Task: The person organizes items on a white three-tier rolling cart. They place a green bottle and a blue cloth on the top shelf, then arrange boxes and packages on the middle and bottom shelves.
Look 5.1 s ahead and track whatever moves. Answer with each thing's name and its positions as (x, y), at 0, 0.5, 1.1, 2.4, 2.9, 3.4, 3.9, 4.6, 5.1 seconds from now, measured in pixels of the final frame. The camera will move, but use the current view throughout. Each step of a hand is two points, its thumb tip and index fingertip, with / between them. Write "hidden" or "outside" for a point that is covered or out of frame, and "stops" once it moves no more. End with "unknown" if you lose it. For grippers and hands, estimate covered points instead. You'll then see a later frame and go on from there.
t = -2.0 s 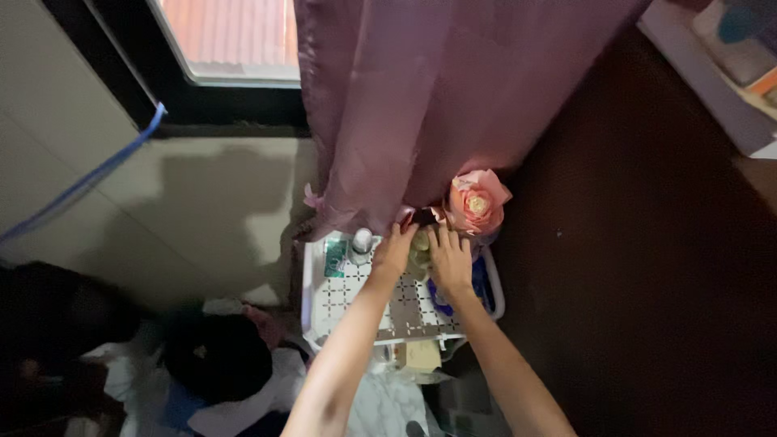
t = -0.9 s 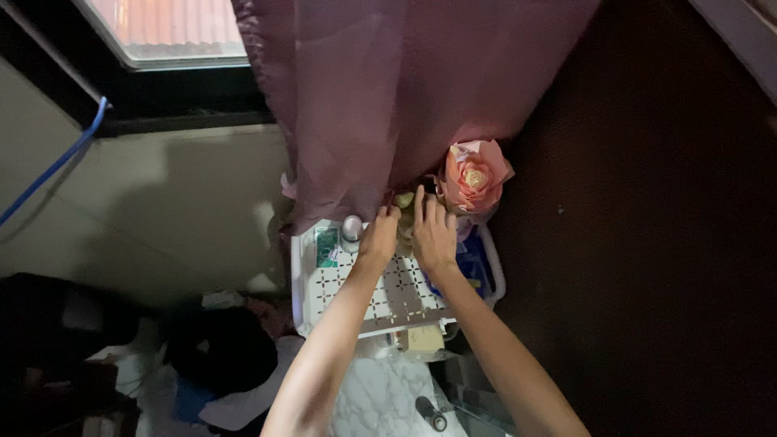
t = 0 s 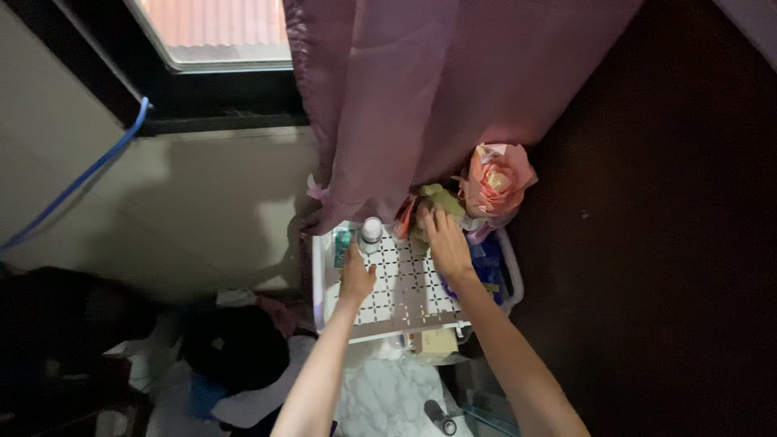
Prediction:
green plush toy: (437, 211) (435, 212) (431, 219) (427, 232) stops
dark bottle with white cap: (370, 234) (390, 230) (389, 227) (385, 233) stops
blue plastic wrapper: (484, 269) (484, 269) (484, 269) (474, 273) (470, 273) (430, 273) (389, 285) (397, 301) (387, 321)
left hand: (373, 266)/(351, 240) (392, 243)/(377, 227) (386, 254)/(377, 232) (427, 265)/(408, 238) (419, 281)/(398, 256) (422, 276)/(413, 273) (368, 292)/(358, 274) (393, 284)/(390, 280) (373, 273)/(385, 293)
right hand: (440, 243)/(428, 211) (445, 244)/(427, 211) (452, 249)/(437, 215) (473, 295)/(476, 271) (467, 296)/(461, 277) (422, 298)/(425, 274) (433, 304)/(443, 272) (456, 279)/(470, 269) (428, 309)/(438, 281)

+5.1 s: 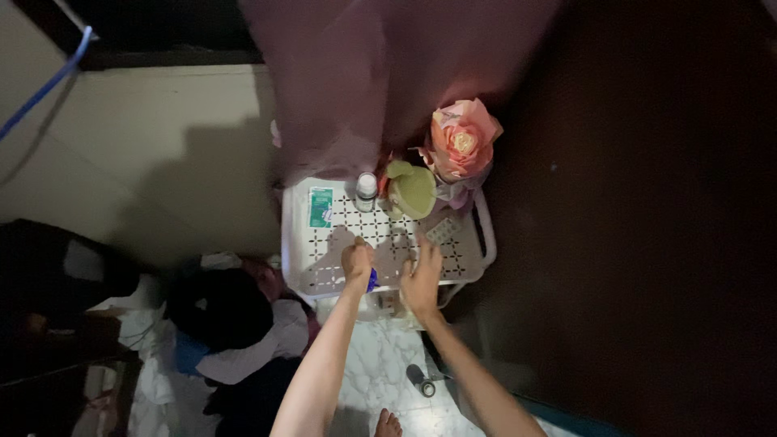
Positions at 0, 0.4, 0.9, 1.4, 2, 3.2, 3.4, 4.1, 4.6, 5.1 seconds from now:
blue plastic wrapper: (370, 277) (355, 281) (335, 278) (354, 316) (352, 310) (357, 354) (359, 361) (362, 383) (334, 423) (334, 423)
beige cardboard box: (416, 300) (416, 300) (416, 300) (416, 300) (416, 300) (416, 300) (416, 300) (426, 298) (434, 294) (401, 293)
left hand: (358, 233)/(370, 253) (357, 255)/(366, 255) (352, 260)/(363, 262) (365, 306)/(365, 298) (364, 289)/(358, 279) (359, 328)/(356, 323) (354, 325)/(349, 322) (370, 368)/(361, 352) (400, 321)/(401, 316) (377, 298)/(377, 282)
right hand: (411, 265)/(421, 237) (350, 285)/(346, 264) (345, 273)/(352, 246) (365, 293)/(387, 277) (363, 289)/(375, 268) (379, 303)/(378, 286) (379, 313)/(377, 296) (404, 310)/(437, 297) (426, 308)/(448, 294) (380, 311)/(395, 300)

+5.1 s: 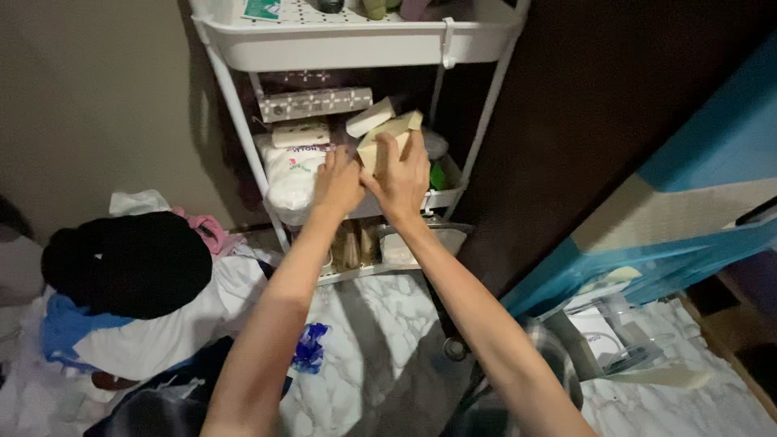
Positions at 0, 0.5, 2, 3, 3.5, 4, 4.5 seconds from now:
beige cardboard box: (391, 146) (416, 157) (425, 155) stops
white and purple Dove box: (370, 118) (370, 118) (373, 128) (369, 127) (367, 130) (386, 121) (386, 121)
left hand: (359, 187)/(357, 166) (363, 172)/(352, 154) (360, 177)/(346, 159) (360, 176)/(345, 158) (360, 178)/(346, 158) (349, 179)/(347, 158) (346, 177)/(342, 159)
right hand: (364, 174)/(384, 136) (389, 179)/(424, 152) (377, 154)/(378, 117) (378, 154)/(379, 115) (377, 156)/(377, 116) (354, 117)/(337, 83) (359, 119)/(358, 117)

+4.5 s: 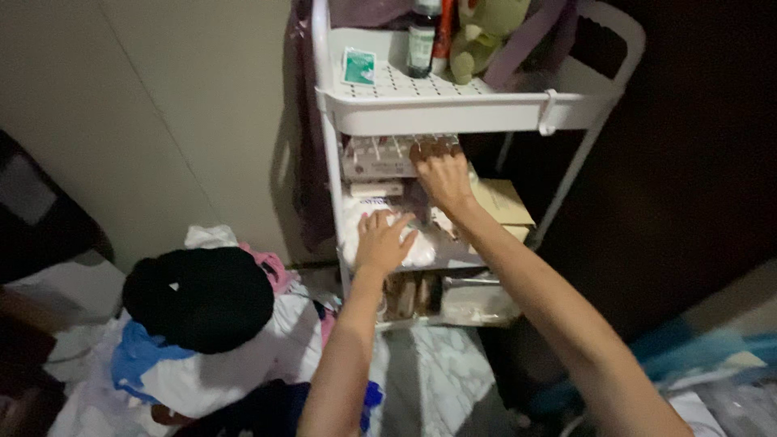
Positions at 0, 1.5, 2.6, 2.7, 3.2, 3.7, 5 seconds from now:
white shaver kit box: (398, 157) (516, 283) (600, 6) (592, 2) (553, 58) (575, 46) (639, 48)
left hand: (415, 233)/(411, 214) (421, 250)/(436, 232) (365, 290)/(361, 282) (362, 359)/(358, 352) (544, 180)/(534, 174) (487, 78)/(440, 33) (503, 82)/(493, 48)
right hand: (429, 173)/(428, 171) (655, 259)/(570, 223) outside outside (583, 48)/(582, 17) (575, 54)/(584, 59) (516, 74)/(537, 20)

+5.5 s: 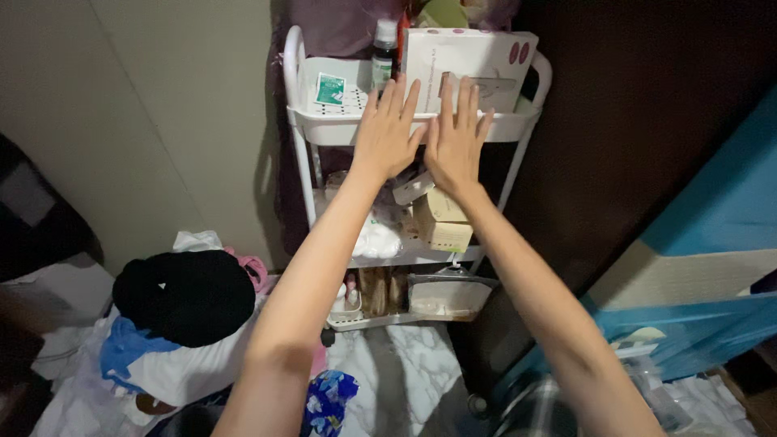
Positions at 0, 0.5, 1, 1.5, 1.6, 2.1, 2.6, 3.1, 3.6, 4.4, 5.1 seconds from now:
beige cardboard box: (444, 221) (443, 216) (457, 215) (470, 168) (444, 101) (350, 74) (350, 65) (352, 87) (342, 97) stops
white and purple Dove box: (413, 188) (413, 188) (413, 188) (413, 188) (413, 188) (413, 188) (413, 188) (413, 188) (409, 214) (418, 204) (388, 205)
left hand: (424, 128)/(414, 79) (353, 237)/(353, 207) (408, 237)/(405, 203) (381, 180)/(376, 185) (363, 117)/(357, 128) (328, 106)/(323, 69) (350, 101)/(332, 76) (352, 94)/(336, 56) (399, 240)/(389, 207) (399, 238)/(380, 200) (391, 216)/(384, 182)
right hand: (435, 121)/(448, 82) (418, 226)/(450, 191) (439, 240)/(466, 208) (484, 204)/(518, 142) (458, 143)/(492, 80) (337, 89)/(358, 54) (364, 85)/(373, 74) (398, 126)/(395, 92) (424, 205)/(431, 213) (447, 204)/(441, 208) (423, 189)/(422, 154)

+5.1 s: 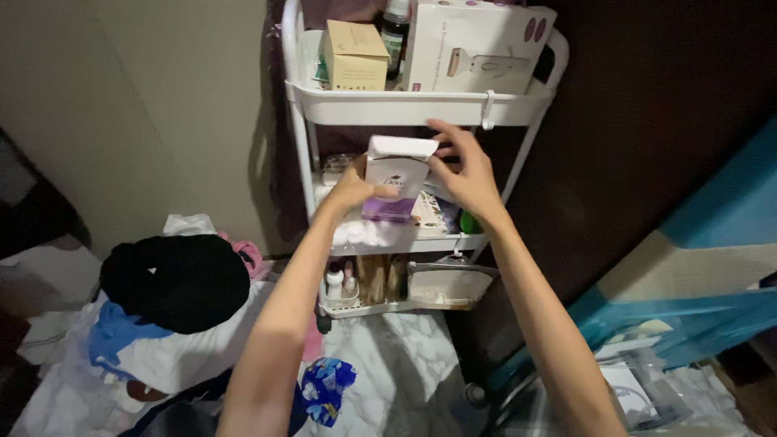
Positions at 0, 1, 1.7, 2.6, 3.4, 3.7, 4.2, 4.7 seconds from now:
left hand: (394, 193)/(387, 156) (390, 193)/(387, 170) (390, 184)/(360, 136) (387, 161)/(381, 151) (382, 176)/(381, 145) (375, 151)/(385, 138) (377, 151)/(391, 139) (370, 153)/(386, 132)
right hand: (431, 164)/(431, 126) (401, 157)/(380, 131) (407, 146)/(390, 131) (407, 145)/(397, 131) (407, 170)/(387, 145) (414, 153)/(426, 143) (419, 156)/(421, 154) (408, 167)/(412, 153)

